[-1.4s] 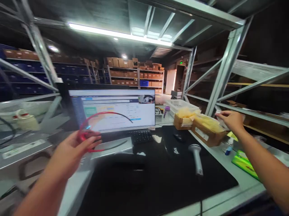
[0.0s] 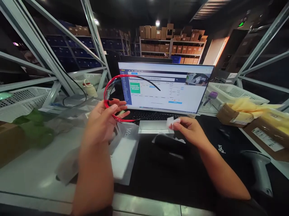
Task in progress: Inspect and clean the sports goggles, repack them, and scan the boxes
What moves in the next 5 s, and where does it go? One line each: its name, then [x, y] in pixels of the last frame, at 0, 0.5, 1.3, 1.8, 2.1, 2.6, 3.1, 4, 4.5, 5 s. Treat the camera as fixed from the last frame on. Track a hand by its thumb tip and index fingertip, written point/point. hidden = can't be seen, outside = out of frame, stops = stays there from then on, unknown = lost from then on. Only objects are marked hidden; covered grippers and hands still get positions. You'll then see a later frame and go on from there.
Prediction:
red sports goggles: [110, 96] [111, 96] [128, 100] [132, 102] [132, 101] [129, 101] [128, 101] [132, 103] [145, 106] [153, 104]
narrow translucent white sleeve: [173, 124] [181, 150] [187, 135] [179, 124] [176, 131] [177, 130] [181, 134] [177, 133] [175, 129] [183, 127]
left hand: [120, 104]/[119, 102] [122, 105]/[121, 102] [135, 109]/[135, 106] [138, 109]/[139, 107] [138, 108]/[138, 107] [135, 108]/[136, 106] [134, 109]/[135, 106] [138, 110]/[139, 108] [151, 111]/[150, 113] [154, 113]/[155, 117]
right hand: [173, 123]/[171, 127] [181, 146]/[178, 138] [187, 130]/[185, 132] [178, 124]/[176, 128] [173, 127]/[175, 130] [176, 124]/[178, 132] [177, 125]/[180, 134] [173, 129]/[174, 136] [178, 128]/[173, 127] [167, 134]/[163, 133]

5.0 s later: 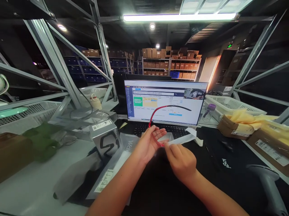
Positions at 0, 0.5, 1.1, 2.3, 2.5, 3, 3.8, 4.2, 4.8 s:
red sports goggles: [155, 117] [154, 118] [155, 115] [175, 133] [177, 132] [175, 139] [195, 127] [190, 128] [154, 166]
narrow translucent white sleeve: [183, 139] [183, 135] [184, 141] [179, 141] [181, 139] [178, 145] hidden hidden hidden
white tissue bag: hidden hidden hidden hidden hidden [182, 153] [178, 153] [154, 141] [129, 173]
left hand: [156, 125]/[157, 129] [155, 126]/[158, 129] [159, 126]/[157, 127] [173, 143]/[170, 132] [173, 142]/[170, 130] [173, 149]/[171, 132] [166, 148]/[169, 150] [140, 139]/[142, 129] [129, 193]/[129, 200]
right hand: [168, 145]/[165, 145] [170, 145]/[164, 136] [166, 151]/[159, 138] [195, 146]/[188, 141] [198, 140]/[199, 118] [185, 146]/[181, 134] [206, 126]/[205, 125] [202, 127]/[202, 125] [164, 159]/[163, 156]

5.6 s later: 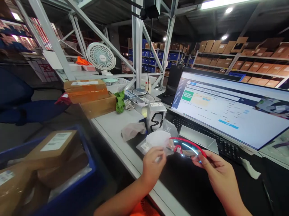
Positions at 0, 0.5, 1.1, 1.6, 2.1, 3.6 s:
red sports goggles: [186, 149] [184, 148] [185, 155] [182, 161] [213, 141] [228, 142]
white tissue bag: [159, 140] [158, 139] [165, 146] [182, 161] [217, 145] [232, 145]
gray drawstring pouch: [133, 131] [133, 131] [133, 131] [133, 131] [136, 128] [175, 162]
left hand: [163, 152]/[166, 156] [161, 153]/[163, 155] [172, 168]/[178, 168] [208, 192]/[219, 198] [142, 128]/[143, 127] [163, 169]/[164, 173]
right hand: [199, 156]/[196, 152] [193, 154]/[190, 151] [192, 159]/[188, 157] [197, 163]/[187, 159] [223, 155]/[223, 153] [231, 154]/[238, 150]

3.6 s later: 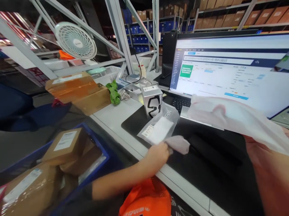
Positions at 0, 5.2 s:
red sports goggles: [235, 117] [224, 125]
white tissue bag: [239, 119] [228, 126]
right hand: [238, 130]/[247, 124] [229, 126]/[232, 118]

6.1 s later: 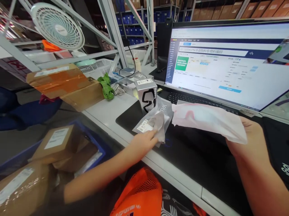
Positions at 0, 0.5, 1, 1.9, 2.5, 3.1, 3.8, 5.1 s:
white tissue bag: [209, 121] [206, 122] [207, 122] [210, 123] [193, 131] hidden hidden hidden
gray drawstring pouch: [158, 125] [157, 125] [160, 117] [180, 118] [179, 128] [183, 124] [198, 120] [273, 107]
black glasses case: [199, 147] [199, 147] [199, 147] [199, 147] [199, 147] [199, 147] [199, 147] [211, 140]
left hand: [150, 138]/[153, 140] [151, 141]/[154, 140] [154, 119]/[164, 114] [178, 122]/[190, 102] [181, 140]/[191, 132] [152, 114]/[151, 119] [183, 133]/[189, 114] [192, 139]/[207, 135]

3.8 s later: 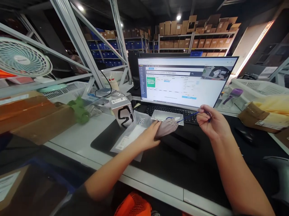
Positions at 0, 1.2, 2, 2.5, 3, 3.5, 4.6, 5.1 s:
gray drawstring pouch: [167, 127] [206, 108] [169, 130] [166, 148] [171, 144] [173, 145] [167, 142] [171, 144]
black glasses case: [184, 138] [181, 142] [173, 158] [172, 157] [174, 154] [175, 155] [165, 154] [170, 155]
left hand: [160, 141]/[162, 123] [167, 145]/[177, 138] [167, 155]/[172, 155] [164, 158]/[169, 155] [162, 158]/[163, 147] [162, 155]/[162, 144] [159, 156]/[162, 146] [160, 155]/[161, 149]
right hand: [202, 106]/[203, 107] [201, 107]/[205, 100] [165, 131]/[170, 122] [177, 148]/[172, 145] [187, 142]/[176, 135] [192, 151]/[191, 151] [165, 163]/[160, 146] [181, 166]/[183, 154]

